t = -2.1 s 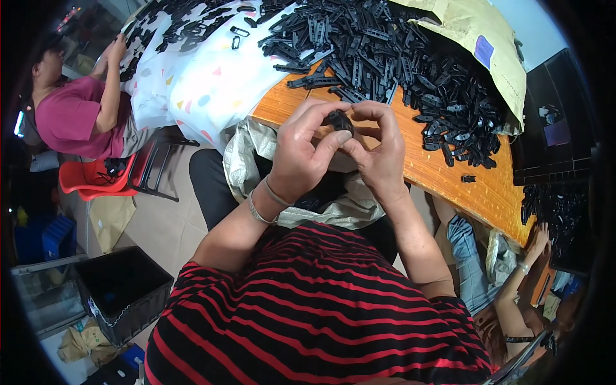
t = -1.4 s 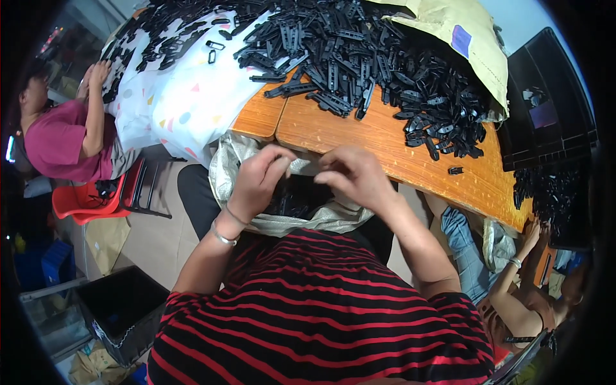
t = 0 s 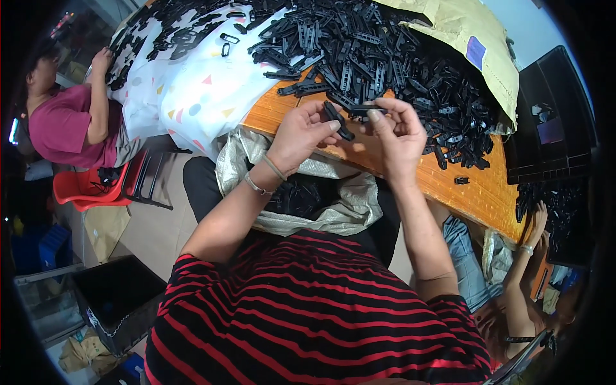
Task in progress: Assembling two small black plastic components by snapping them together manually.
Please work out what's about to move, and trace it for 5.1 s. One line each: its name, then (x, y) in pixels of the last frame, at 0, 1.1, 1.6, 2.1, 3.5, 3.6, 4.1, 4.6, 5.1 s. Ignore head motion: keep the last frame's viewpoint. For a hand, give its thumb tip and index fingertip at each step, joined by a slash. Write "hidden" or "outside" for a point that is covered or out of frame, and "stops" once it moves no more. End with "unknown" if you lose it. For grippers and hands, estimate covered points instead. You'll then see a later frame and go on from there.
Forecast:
long black plastic clip piece: (337, 120) (316, 138) hidden hidden hidden hidden hidden hidden hidden
short black plastic clip piece: (367, 110) (320, 137) hidden hidden hidden hidden hidden hidden hidden
long black plastic clip piece: hidden hidden hidden hidden (349, 123) (349, 122) (347, 120) (325, 136) hidden
short black plastic clip piece: hidden hidden hidden (411, 146) (362, 126) (362, 126) (356, 126) (330, 137) hidden
left hand: (336, 123)/(339, 110) (330, 146)/(326, 135) (300, 186)/(301, 178) (335, 107)/(342, 98) (355, 136)/(356, 123) (352, 137)/(355, 123) (355, 135)/(356, 115) (341, 149)/(333, 141) (365, 134)/(365, 124)
right hand: (370, 114)/(374, 102) (323, 154)/(334, 135) (354, 174)/(360, 168) (414, 152)/(419, 145) (362, 137)/(370, 127) (363, 136)/(369, 126) (360, 137)/(370, 128) (333, 156)/(341, 139) (400, 136)/(402, 126)

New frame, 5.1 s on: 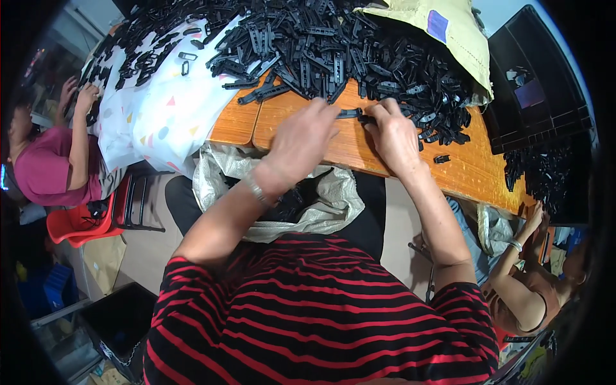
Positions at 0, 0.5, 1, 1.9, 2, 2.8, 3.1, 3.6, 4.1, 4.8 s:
long black plastic clip piece: (346, 114) (336, 121) (314, 119) (298, 125) (298, 125) (301, 138) (291, 153) hidden hidden hidden
short black plastic clip piece: (369, 119) (355, 107) (329, 122) (311, 127) (311, 128) (305, 140) (298, 154) hidden hidden hidden
long black plastic clip piece: hidden hidden hidden (309, 109) (309, 109) (309, 109) (309, 109) (309, 109) (316, 121) (318, 130)
short black plastic clip piece: hidden hidden hidden hidden hidden hidden hidden (390, 116) (366, 109) (351, 112)
left hand: (332, 128)/(330, 119) (334, 126)/(330, 115) (323, 128)/(322, 108) (307, 135)/(307, 114) (307, 135)/(308, 114) (311, 149)/(307, 120) (296, 155)/(294, 142) (300, 121)/(310, 110) (309, 125)/(308, 117) (315, 139)/(316, 128)
right hand: (371, 124)/(372, 114) (365, 115)/(369, 102) (337, 131)/(339, 116) (320, 137)/(322, 120) (320, 137)/(321, 120) (308, 154)/(315, 140) (294, 168)/(305, 152) (399, 118)/(399, 114) (364, 115)/(370, 103) (369, 112)/(368, 102)

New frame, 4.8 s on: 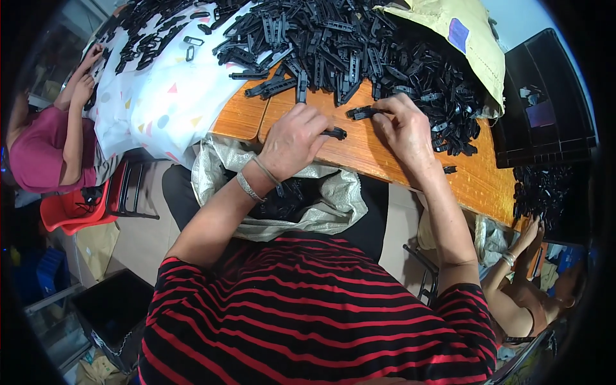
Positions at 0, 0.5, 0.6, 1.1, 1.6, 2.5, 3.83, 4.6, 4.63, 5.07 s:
long black plastic clip piece: (332, 133) (320, 129) (321, 127) (310, 131) (307, 140) (279, 210) hidden hidden hidden hidden
short black plastic clip piece: (362, 113) (360, 106) (358, 108) (331, 131) (326, 140) (291, 206) hidden hidden hidden hidden
long black plastic clip piece: hidden hidden hidden hidden hidden hidden (302, 109) (287, 136) (286, 141) hidden
short black plastic clip piece: hidden hidden hidden hidden (360, 106) (360, 106) (319, 113) (292, 137) (290, 141) hidden
left hand: (323, 137)/(326, 127) (313, 133)/(315, 122) (315, 131)/(317, 121) (321, 137)/(325, 122) (322, 146)/(326, 125) (276, 206)/(279, 197) (309, 120)/(308, 100) (301, 144)/(296, 126) (297, 153)/(294, 137) (267, 103)/(263, 90)
right hand: (380, 114)/(380, 104) (379, 110)/(379, 100) (369, 116)/(367, 105) (339, 139)/(334, 123) (329, 147)/(329, 127) (286, 216)/(297, 199) (321, 124)/(326, 108) (297, 153)/(302, 132) (297, 161)/(301, 141) (389, 111)/(392, 101)

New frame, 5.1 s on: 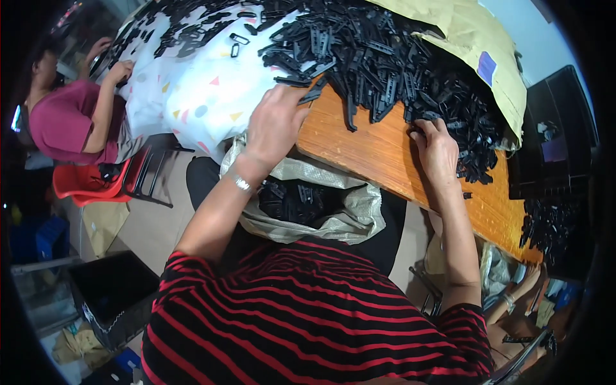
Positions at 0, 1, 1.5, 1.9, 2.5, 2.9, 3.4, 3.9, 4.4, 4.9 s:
long black plastic clip piece: (306, 97) (349, 123) (349, 132) (341, 129) (320, 153) hidden hidden hidden hidden hidden
short black plastic clip piece: (416, 129) (361, 130) (363, 131) (353, 134) (332, 155) hidden hidden hidden hidden hidden
long black plastic clip piece: (349, 114) (349, 114) (349, 114) (349, 114) (349, 114) (349, 114) (341, 135) (353, 126) (351, 139) (343, 138)
short black plastic clip piece: hidden hidden hidden hidden hidden (426, 127) (388, 138) (388, 136) (363, 138) (347, 140)
left hand: (305, 110)/(303, 97) (354, 140)/(347, 107) (349, 139)/(351, 116) (346, 143)/(349, 125) (329, 161)/(326, 155) (334, 121)/(342, 113) (338, 125)/(342, 122) (347, 131)/(339, 124) (352, 145)/(354, 127) (351, 150)/(351, 125)
right hand: (414, 133)/(418, 124) (364, 138)/(368, 125) (359, 142)/(365, 129) (354, 144)/(358, 133) (330, 169)/(343, 158) (428, 132)/(431, 125) (397, 143)/(397, 133) (388, 142)/(390, 130) (363, 148)/(366, 137) (351, 152)/(357, 139)

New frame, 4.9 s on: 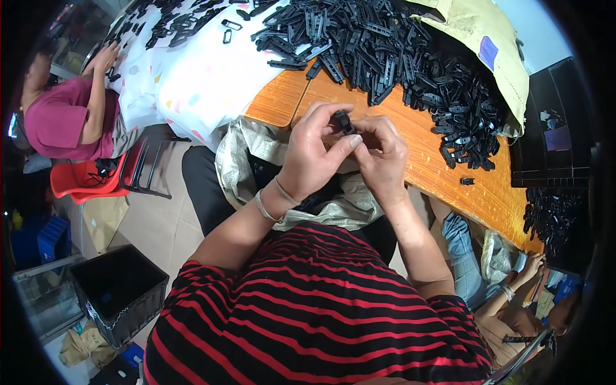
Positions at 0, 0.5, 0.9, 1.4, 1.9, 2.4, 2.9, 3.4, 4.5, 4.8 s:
long black plastic clip piece: (342, 121) (310, 155) hidden hidden hidden hidden hidden hidden hidden hidden
short black plastic clip piece: (346, 124) (312, 156) hidden hidden hidden hidden hidden hidden hidden hidden
long black plastic clip piece: hidden hidden hidden (389, 97) (389, 97) (381, 115) (387, 114) (392, 113) (366, 106) (367, 106)
short black plastic clip piece: hidden hidden hidden (401, 109) (389, 116) (392, 131) (404, 140) (407, 118) (379, 117) (378, 116)
left hand: (350, 134)/(351, 109) (321, 164)/(318, 153) (342, 114)/(349, 105) (355, 105)/(364, 102) (371, 99)/(378, 96) (362, 113)/(375, 103) (382, 126)/(382, 123) (393, 116)/(394, 110) (368, 113)/(373, 91) (369, 115)/(375, 92)
right hand: (350, 137)/(356, 123) (315, 170)/(322, 158) (413, 115)/(415, 109) (405, 113)/(409, 105) (389, 119)/(389, 113) (395, 138)/(401, 128) (405, 145)/(413, 137) (408, 126)/(411, 125) (383, 124)/(385, 112) (382, 125)/(386, 113)

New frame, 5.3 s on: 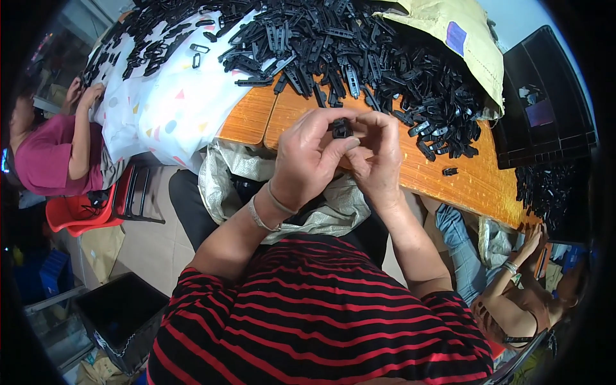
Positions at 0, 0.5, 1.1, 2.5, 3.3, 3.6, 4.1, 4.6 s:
long black plastic clip piece: (339, 127) (281, 161) hidden hidden hidden hidden hidden hidden
short black plastic clip piece: (344, 128) (285, 164) hidden hidden hidden hidden hidden hidden
long black plastic clip piece: (334, 99) (334, 99) (339, 118) (335, 119) (332, 118) (330, 123) (319, 139) hidden
short black plastic clip piece: hidden (391, 120) (385, 116) (372, 110) (344, 123) (339, 124) (325, 141) hidden
left hand: (347, 138)/(347, 115) (295, 165)/(294, 160) (339, 131)/(338, 117) (334, 121)/(332, 107) (339, 130)/(335, 107) (342, 135)/(335, 107) (332, 147)/(328, 130) (320, 107)/(321, 99)
right hand: (342, 137)/(358, 120) (290, 181)/(302, 165) (379, 118)/(387, 114) (369, 116)/(372, 99) (352, 129)/(351, 117) (346, 137)/(356, 109) (327, 153)/(336, 131) (402, 116)/(406, 110)

